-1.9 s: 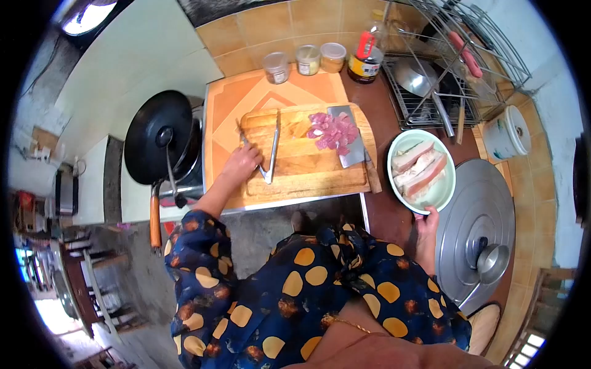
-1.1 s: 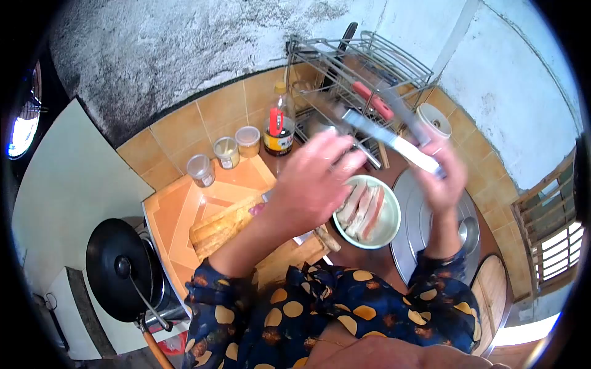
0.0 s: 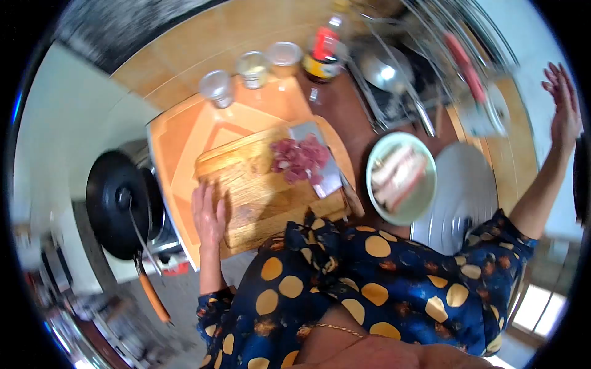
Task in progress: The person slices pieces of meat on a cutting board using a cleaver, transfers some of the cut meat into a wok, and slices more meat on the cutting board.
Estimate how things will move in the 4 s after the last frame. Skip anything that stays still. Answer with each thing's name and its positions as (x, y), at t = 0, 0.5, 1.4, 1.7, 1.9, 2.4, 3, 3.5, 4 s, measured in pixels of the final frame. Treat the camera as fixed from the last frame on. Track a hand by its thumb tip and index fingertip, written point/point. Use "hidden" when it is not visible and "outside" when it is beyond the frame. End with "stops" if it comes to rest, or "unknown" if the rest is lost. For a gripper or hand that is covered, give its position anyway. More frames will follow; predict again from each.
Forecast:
cleaver with wooden handle: (325, 175) (325, 175) (325, 175) (325, 175) (325, 175) (326, 163) (337, 154) (354, 202) (434, 251)
pile of diced lean meat: (299, 159) (299, 159) (299, 159) (289, 155) (285, 144) (277, 152) (275, 159) stops
left hand: (220, 202)/(211, 186) (228, 211)/(218, 195) (273, 221)/(264, 210) (341, 173)/(343, 160) (328, 150)/(327, 139) (301, 161)/(298, 155) (359, 199)/(360, 191) (334, 123)/(338, 113) (394, 191)/(391, 185)

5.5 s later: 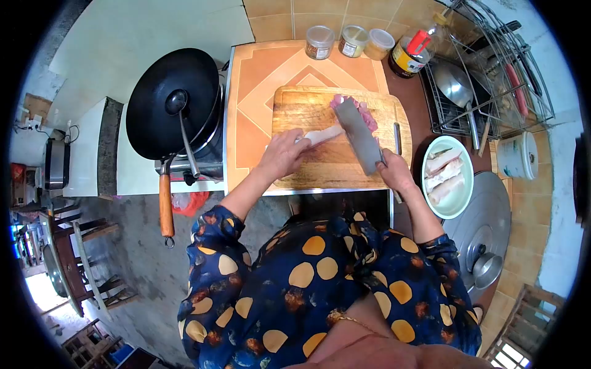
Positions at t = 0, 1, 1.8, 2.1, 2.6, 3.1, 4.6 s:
cleaver with wooden handle: (362, 141) (353, 132) (336, 120) (331, 120) (347, 131) (325, 117) (341, 137)
pork belly strip: (312, 138) (291, 145) (288, 147) (288, 146) (287, 147) (286, 146) (303, 139)
left hand: (301, 155)/(307, 143) (325, 131)/(325, 122) (328, 130)/(329, 125) (326, 122)/(320, 119) (325, 127)/(319, 122) (322, 127)/(318, 126) (312, 141)/(310, 127)
right hand: (379, 163)/(379, 154) (380, 154)/(381, 146) (359, 141)/(359, 136) (355, 142)/(355, 135) (373, 151)/(374, 143) (349, 139)/(348, 132) (362, 156)/(363, 147)

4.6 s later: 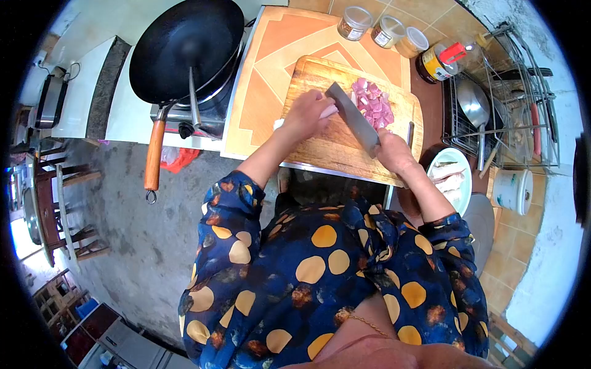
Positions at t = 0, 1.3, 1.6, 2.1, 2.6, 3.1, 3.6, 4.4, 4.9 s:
cleaver with wooden handle: (356, 122) (355, 111) (354, 126) (332, 108) (350, 129) (336, 119) (350, 129) (321, 113) (344, 124)
left hand: (330, 118)/(331, 103) (326, 124)/(328, 112) (326, 125)/(328, 110) (325, 125)/(329, 109) (321, 126)/(322, 113) (323, 126)/(321, 114) (318, 126)/(317, 114) (317, 126)/(314, 113) (317, 130)/(313, 122)
right hand: (377, 146)/(380, 137) (380, 144)/(384, 136) (379, 151)/(385, 142) (360, 134)/(359, 127) (373, 155)/(380, 147) (363, 144)/(360, 135) (372, 150)/(371, 138) (344, 138)/(348, 129) (371, 149)/(372, 136)

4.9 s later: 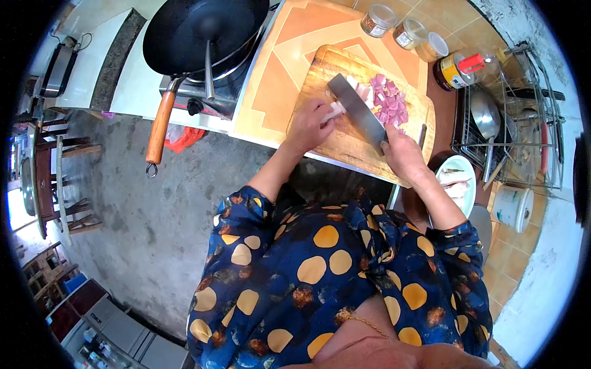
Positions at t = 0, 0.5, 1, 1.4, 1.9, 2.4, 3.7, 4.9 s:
cleaver with wooden handle: (361, 116) (356, 124) (360, 133) (355, 128) (337, 116) (353, 129) (349, 135) (345, 136)
pork belly strip: (332, 112) (327, 115) (326, 116) (322, 118) (323, 118) (321, 120) (315, 125) (312, 126)
left hand: (332, 120)/(330, 110) (333, 118)/(331, 111) (325, 123)/(324, 113) (326, 122)/(326, 113) (326, 122)/(326, 113) (321, 127)/(320, 117) (317, 129)/(315, 118) (311, 132)/(309, 123)
right hand: (386, 145)/(388, 132) (380, 150)/(385, 142) (384, 158)/(385, 149) (384, 156)/(384, 139) (362, 144)/(365, 138) (379, 159)/(385, 151) (377, 162)/(381, 152) (374, 163)/(378, 155)

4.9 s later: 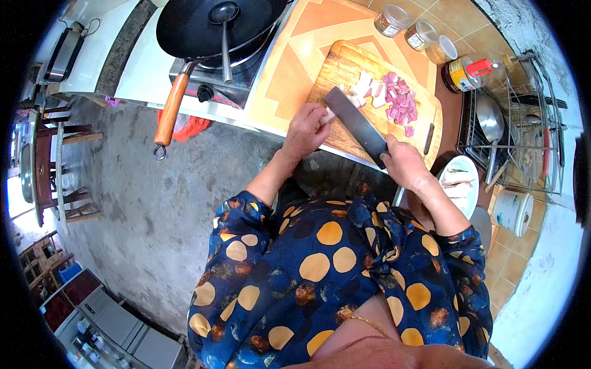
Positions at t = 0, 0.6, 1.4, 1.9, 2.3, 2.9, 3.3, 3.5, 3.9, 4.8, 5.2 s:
cleaver with wooden handle: (359, 128) (340, 121) (381, 152) (360, 131) (371, 95) (275, 20) (412, 83) (435, 155) (393, 162) (381, 101) (450, 239)
bunch of cut fatty pork pieces: (368, 89) (368, 89) (373, 96) (374, 98) (391, 51) (246, 13) (225, 22) stops
small handful of fatty pork pieces: hidden hidden hidden hidden hidden (339, 94) (339, 94) (348, 81) (351, 89) (245, 0) hidden
left hand: (325, 123)/(324, 113) (327, 122)/(326, 113) (377, 115)/(381, 79) (381, 104)/(384, 93) (393, 51)/(393, 39) (240, 7)/(240, 3) (332, 41)/(333, 22) (371, 103)/(377, 76) (363, 99)/(370, 88) (267, 8)/(263, 2) (449, 174)/(455, 164)
right hand: (387, 156)/(391, 148) (365, 148)/(367, 139) (378, 174)/(378, 168) (355, 140)/(357, 135) (368, 107)/(371, 96) (279, 34)/(278, 32) (415, 107)/(413, 99) (433, 176)/(434, 169) (393, 184)/(393, 176) (385, 130)/(380, 119) (438, 253)/(442, 246)

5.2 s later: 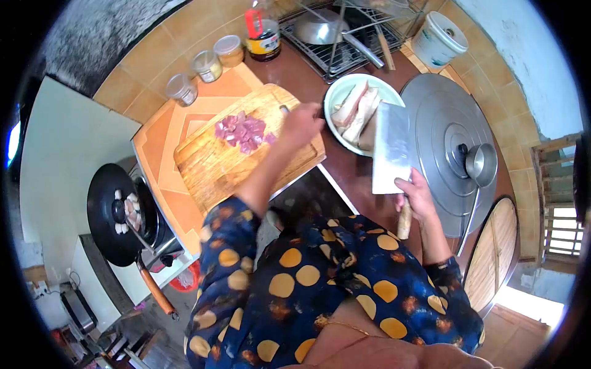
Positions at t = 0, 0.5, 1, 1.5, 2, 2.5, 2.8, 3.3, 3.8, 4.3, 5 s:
cleaver with wooden handle: (392, 157) (437, 177) (284, 130) (225, 158) (236, 159) (239, 161) (230, 164) (217, 169) (230, 169) (220, 175) (230, 179)
pork belly strip: (349, 104) (340, 101) (218, 185) (212, 205) stops
left hand: (322, 122)/(318, 107) (345, 104)/(336, 102) (223, 208)/(214, 190) (221, 172)/(216, 170) (220, 171)/(217, 170) (216, 177)/(213, 176) (220, 177)/(215, 175) (220, 178)/(215, 175) (221, 183)/(214, 180) (218, 182)/(214, 180) (217, 191)/(210, 186)
right hand: (397, 180)/(395, 170) (436, 197)/(436, 190) (307, 144)/(298, 133) (251, 156)/(249, 148) (262, 154)/(258, 148) (266, 157)/(263, 152) (258, 160)/(253, 150) (245, 166)/(239, 160) (260, 166)/(255, 157) (248, 174)/(244, 169) (257, 180)/(255, 169)

